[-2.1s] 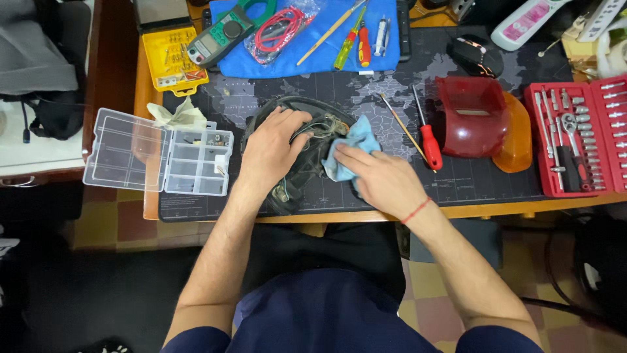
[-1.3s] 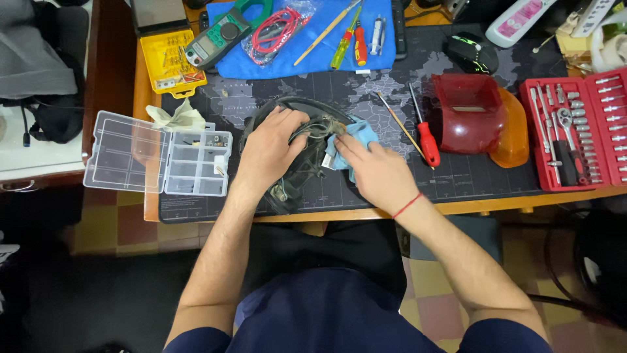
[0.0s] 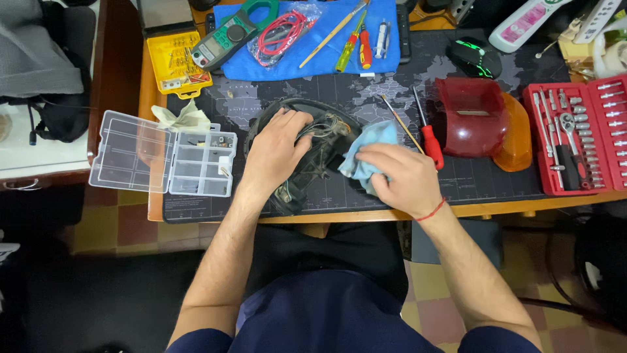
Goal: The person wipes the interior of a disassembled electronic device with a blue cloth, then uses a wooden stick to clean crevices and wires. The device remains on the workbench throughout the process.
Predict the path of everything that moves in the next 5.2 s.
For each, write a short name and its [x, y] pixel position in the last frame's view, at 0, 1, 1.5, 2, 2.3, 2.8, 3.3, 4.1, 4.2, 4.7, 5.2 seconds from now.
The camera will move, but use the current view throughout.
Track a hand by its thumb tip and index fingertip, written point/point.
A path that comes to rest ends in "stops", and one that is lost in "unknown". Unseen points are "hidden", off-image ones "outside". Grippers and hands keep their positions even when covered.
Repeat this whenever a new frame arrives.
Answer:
black plastic lamp housing with wires: [310, 152] [305, 159] [303, 157] [287, 150] [291, 147] [297, 141] [303, 139] [299, 139] [299, 139] [293, 143] [309, 131]
light blue cloth: [369, 152] [342, 155] [386, 168] [408, 119] [391, 98] [352, 108] [362, 103] stops
thin wooden stick brush: [406, 129] [406, 129] [406, 129] hidden hidden hidden [415, 142] [431, 149] [424, 150] [389, 172] [326, 200]
left hand: [310, 135]/[312, 121] [311, 133]/[315, 126] [296, 127]/[304, 117] [290, 143]/[299, 129] [304, 157]/[312, 142] [307, 144]/[311, 130] [314, 139]/[316, 122] [281, 178]/[277, 156] [287, 192]/[278, 150] [283, 207]/[256, 139] [298, 197]/[268, 130]
right hand: [379, 167]/[356, 157] [333, 163]/[316, 147] [395, 169]/[382, 143] [426, 110]/[432, 100] [418, 92]/[426, 67] [365, 104]/[372, 88] [409, 150]/[413, 148] [410, 161]/[400, 151] [406, 161]/[390, 159] [400, 168]/[385, 161] [344, 191]/[337, 189]

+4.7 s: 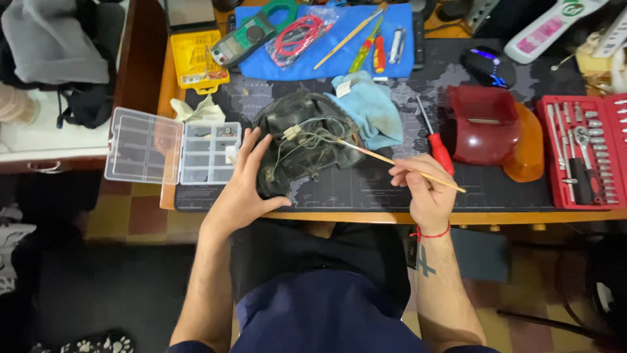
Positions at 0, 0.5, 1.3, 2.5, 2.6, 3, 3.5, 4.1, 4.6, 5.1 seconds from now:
black plastic lamp housing with wires: [306, 140] [322, 130] [325, 127] stops
thin wooden stick brush: [398, 165] [339, 188] [324, 175] [322, 185] [324, 188] [324, 183] [331, 181] [316, 180] [310, 179] [323, 179]
left hand: [292, 202]/[271, 134] [307, 193]/[282, 126] [314, 191]/[284, 122] [319, 200]/[291, 128] [317, 199]/[291, 129] [311, 192]/[282, 127] [310, 190]/[283, 129] stops
right hand: [410, 170]/[395, 162] [353, 189]/[346, 186] [326, 168]/[320, 169] [328, 182]/[322, 179] [328, 183]/[324, 183] [331, 177]/[320, 177] [343, 178]/[331, 178] [323, 178]/[316, 171] [324, 179]/[316, 177] [348, 174]/[336, 184]

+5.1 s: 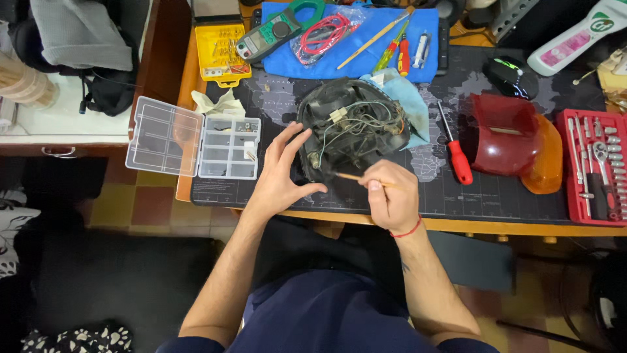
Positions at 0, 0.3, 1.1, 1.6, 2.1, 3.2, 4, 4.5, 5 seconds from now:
thin wooden stick brush: [367, 180] [370, 178] [366, 165] [365, 164] [370, 168] [369, 162] [356, 175] [361, 170] [374, 171]
right hand: [373, 177]/[359, 185] [373, 173]/[360, 184] [366, 160]/[356, 171] [366, 157]/[356, 171] [375, 159]/[362, 173] [374, 152]/[360, 167] [349, 174]/[342, 179] [354, 166]/[347, 174] [380, 165]/[366, 179]

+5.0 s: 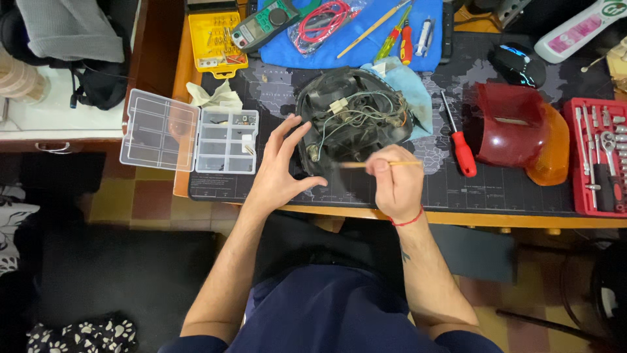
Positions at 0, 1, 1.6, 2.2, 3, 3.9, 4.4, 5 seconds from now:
thin wooden stick brush: [376, 164] [371, 176] [374, 174] [401, 163] [389, 161] [391, 169] stops
right hand: [383, 158]/[368, 172] [368, 172]/[359, 179] [367, 171]/[361, 175] [409, 155]/[390, 166] [391, 160]/[380, 165] [386, 171]/[383, 170] [382, 167]/[381, 166] [378, 168]/[378, 166]

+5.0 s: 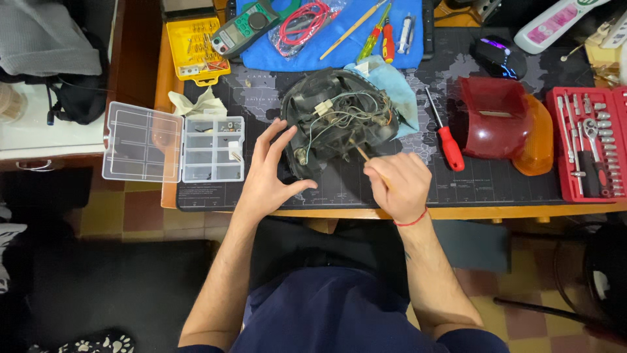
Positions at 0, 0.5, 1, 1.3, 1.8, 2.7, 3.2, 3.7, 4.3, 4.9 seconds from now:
thin wooden stick brush: [374, 168] [378, 162] [398, 160] [398, 160] [397, 161] [381, 160] [380, 168] [389, 166] [378, 170] [390, 171]
left hand: [320, 184]/[295, 125] [320, 185]/[295, 125] [320, 184]/[296, 126] [320, 184]/[296, 126] [319, 184]/[295, 126] [283, 161]/[309, 138] [281, 159]/[298, 133] stops
right hand: [365, 168]/[365, 165] [377, 162]/[371, 168] [404, 153]/[388, 161] [404, 152]/[389, 165] [400, 156]/[387, 164] [376, 160]/[369, 156] [372, 167]/[369, 166] [384, 163]/[375, 163] [370, 173]/[366, 163] [382, 174]/[375, 167]

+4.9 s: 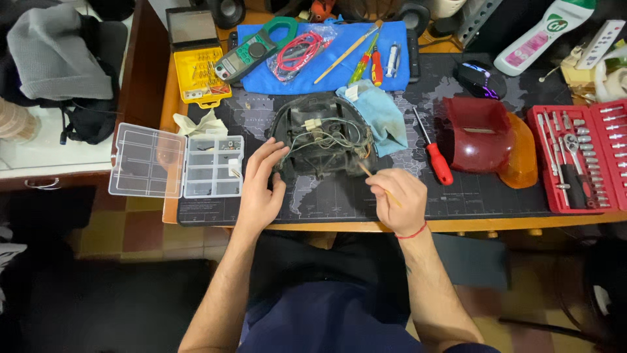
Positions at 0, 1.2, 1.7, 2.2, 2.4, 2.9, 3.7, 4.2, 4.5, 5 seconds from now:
thin wooden stick brush: [380, 185] [384, 179] [389, 180] [389, 172] [393, 172] [394, 171] [391, 173] [398, 181] [390, 188] [382, 170]
right hand: [373, 188]/[366, 182] [387, 175]/[374, 184] [381, 176]/[374, 181] [380, 166]/[373, 174] [390, 165]/[378, 174] [397, 166]/[380, 174] [387, 166]/[374, 173] [397, 174]/[383, 185] [386, 185]/[377, 192] [385, 169]/[371, 173]

